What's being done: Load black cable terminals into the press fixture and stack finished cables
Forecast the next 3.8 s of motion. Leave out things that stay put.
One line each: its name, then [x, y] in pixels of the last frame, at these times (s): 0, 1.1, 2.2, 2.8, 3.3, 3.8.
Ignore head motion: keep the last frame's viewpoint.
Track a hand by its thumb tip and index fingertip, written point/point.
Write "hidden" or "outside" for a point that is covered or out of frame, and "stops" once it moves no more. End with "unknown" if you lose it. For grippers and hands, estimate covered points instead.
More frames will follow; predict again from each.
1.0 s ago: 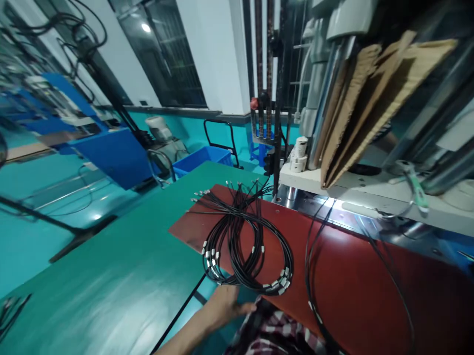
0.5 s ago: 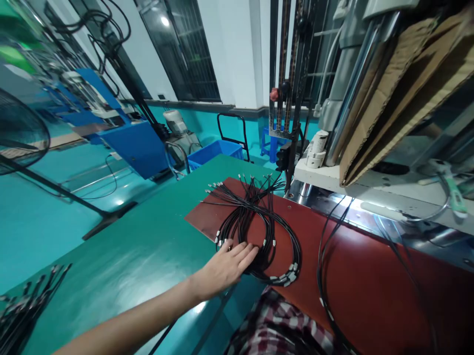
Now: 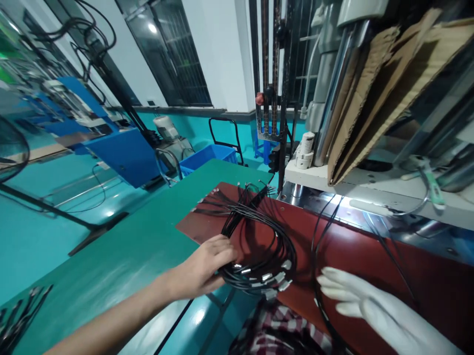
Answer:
large bundle of black cables: [253, 247] [291, 260] [280, 270] [260, 229] [282, 232] [286, 230]
left hand: [231, 274]/[234, 273] [222, 345]/[245, 303] [231, 207]/[224, 204] [274, 235]/[273, 235] [290, 262]/[293, 259] [294, 263]/[296, 261]

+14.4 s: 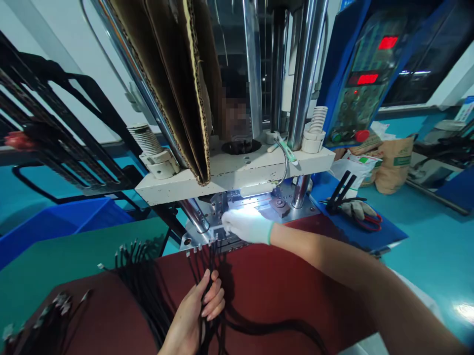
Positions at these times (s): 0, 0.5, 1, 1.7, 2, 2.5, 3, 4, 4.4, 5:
small bunch of black cables: [207, 301] [203, 322] outside [223, 349] [223, 346] [224, 337] [223, 336] stops
left hand: [212, 268]/[217, 279] [217, 279]/[222, 293] [242, 336]/[251, 345] [230, 329]/[244, 333] [231, 323]/[244, 331] [233, 320]/[244, 326] [233, 320]/[243, 327] [235, 318]/[244, 326] stops

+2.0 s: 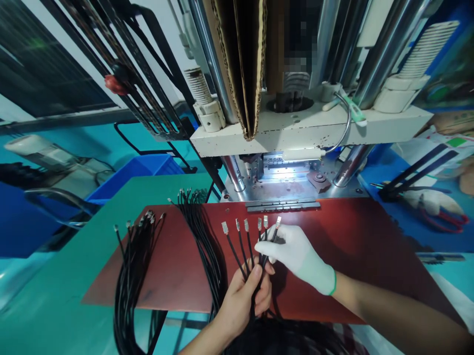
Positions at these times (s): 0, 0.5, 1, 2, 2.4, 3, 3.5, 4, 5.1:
small bunch of black cables: [253, 278] [255, 273] [254, 271] [255, 270] [255, 271] [254, 270] [258, 272] [261, 271] [268, 274]
right hand: [254, 245]/[265, 249] [257, 242]/[263, 247] [266, 230]/[265, 230] [267, 231]/[264, 230] [269, 226]/[266, 230] [261, 235]/[261, 239] [253, 238]/[255, 241] [254, 239]/[258, 242] [259, 240]/[259, 245]

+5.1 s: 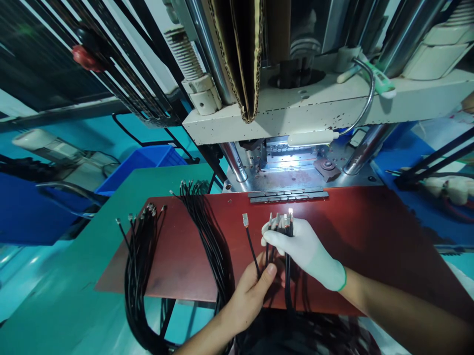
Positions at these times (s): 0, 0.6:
left hand: [275, 262]/[283, 264] [270, 229]/[266, 227]
right hand: [263, 233]/[263, 239] [270, 239]/[278, 252]

